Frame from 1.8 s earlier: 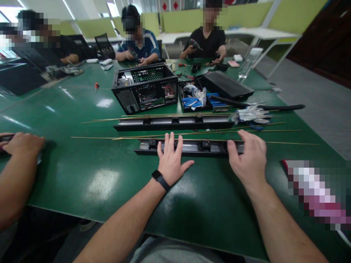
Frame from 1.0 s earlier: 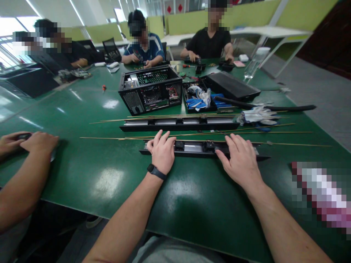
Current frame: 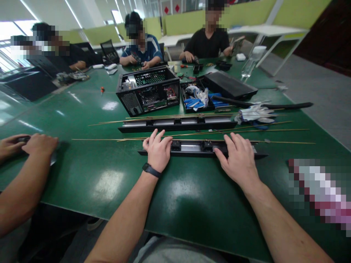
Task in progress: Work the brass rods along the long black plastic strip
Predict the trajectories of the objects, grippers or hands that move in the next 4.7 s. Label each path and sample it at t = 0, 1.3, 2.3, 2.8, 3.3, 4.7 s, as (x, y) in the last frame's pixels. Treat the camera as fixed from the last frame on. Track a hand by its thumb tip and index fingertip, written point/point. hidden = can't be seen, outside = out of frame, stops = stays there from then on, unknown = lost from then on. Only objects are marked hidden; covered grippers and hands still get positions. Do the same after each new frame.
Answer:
long thin brass rod: (194, 140) (194, 140) (194, 140) (188, 140) (184, 141) (185, 141)
left hand: (167, 141)/(172, 139) (165, 141)/(170, 141) (167, 140)/(173, 137) (181, 147)/(182, 138) stops

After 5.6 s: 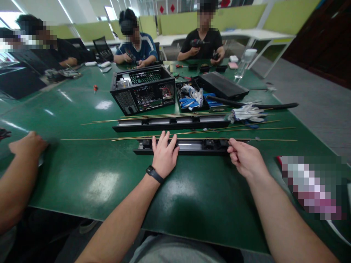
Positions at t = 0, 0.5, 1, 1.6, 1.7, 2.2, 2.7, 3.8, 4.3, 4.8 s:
long thin brass rod: (181, 139) (182, 139) (181, 140) (181, 140) (181, 140) (182, 140) (192, 139) (201, 139) (202, 138) (206, 138)
right hand: (225, 133)/(234, 144) (229, 134)/(231, 147) (204, 144)/(209, 147) (239, 134)/(235, 148) (239, 133)/(234, 146) (230, 134)/(235, 141) (245, 139)/(246, 140) (243, 139)/(244, 139) stops

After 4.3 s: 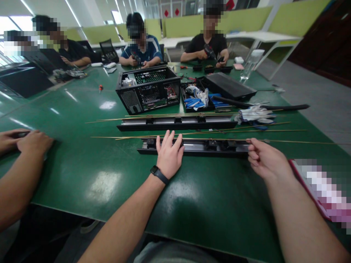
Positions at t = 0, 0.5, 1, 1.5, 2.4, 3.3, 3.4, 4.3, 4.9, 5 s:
long thin brass rod: (207, 139) (212, 139) (220, 140) (224, 140) (223, 140) (225, 140) (223, 140) (228, 140) (233, 141) (233, 141)
right hand: (249, 139)/(248, 140) (251, 140)/(250, 140) (260, 140)/(258, 140) (264, 140)/(263, 141) (259, 141)/(259, 140) (262, 141)/(261, 140) (259, 141)/(259, 140) (266, 142)/(266, 140) (271, 142)/(272, 142) (270, 142)/(272, 143)

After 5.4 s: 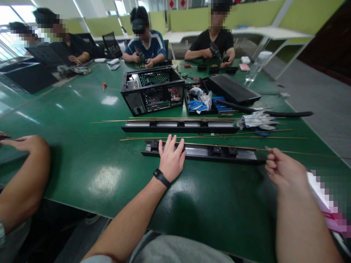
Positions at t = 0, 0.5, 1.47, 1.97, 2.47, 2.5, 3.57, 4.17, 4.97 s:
long thin brass rod: (234, 147) (233, 147) (232, 147) (226, 146) (220, 146) (220, 146) (223, 145) (224, 144) (226, 146)
left hand: (181, 151)/(184, 140) (182, 151)/(184, 140) (182, 150)/(184, 141) (181, 151)/(183, 140) (182, 151)/(184, 140) (182, 151)/(184, 140) (183, 151)/(187, 140) (196, 159)/(203, 150) (201, 151)/(207, 142)
right hand: (269, 150)/(270, 150) (264, 148)/(267, 150) (261, 145)/(265, 150) unknown

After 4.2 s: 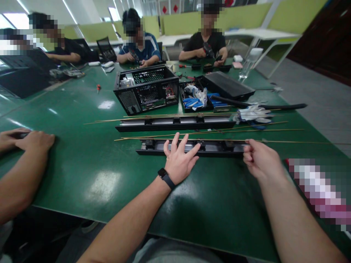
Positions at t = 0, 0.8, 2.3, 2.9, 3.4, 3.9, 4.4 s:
left hand: (194, 156)/(200, 146) (198, 147)/(203, 137) (186, 153)/(189, 144) (187, 153)/(190, 144) (184, 151)/(183, 139) stops

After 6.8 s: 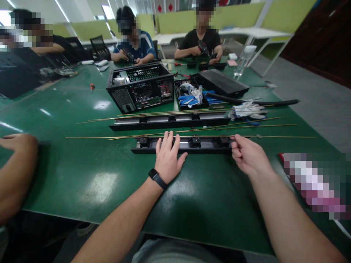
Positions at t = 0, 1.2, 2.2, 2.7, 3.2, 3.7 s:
long thin brass rod: (190, 137) (170, 137) (176, 136) (172, 136) (169, 137) (165, 137)
right hand: (232, 130)/(236, 136) (238, 132)/(240, 136) (237, 137)/(238, 137) unknown

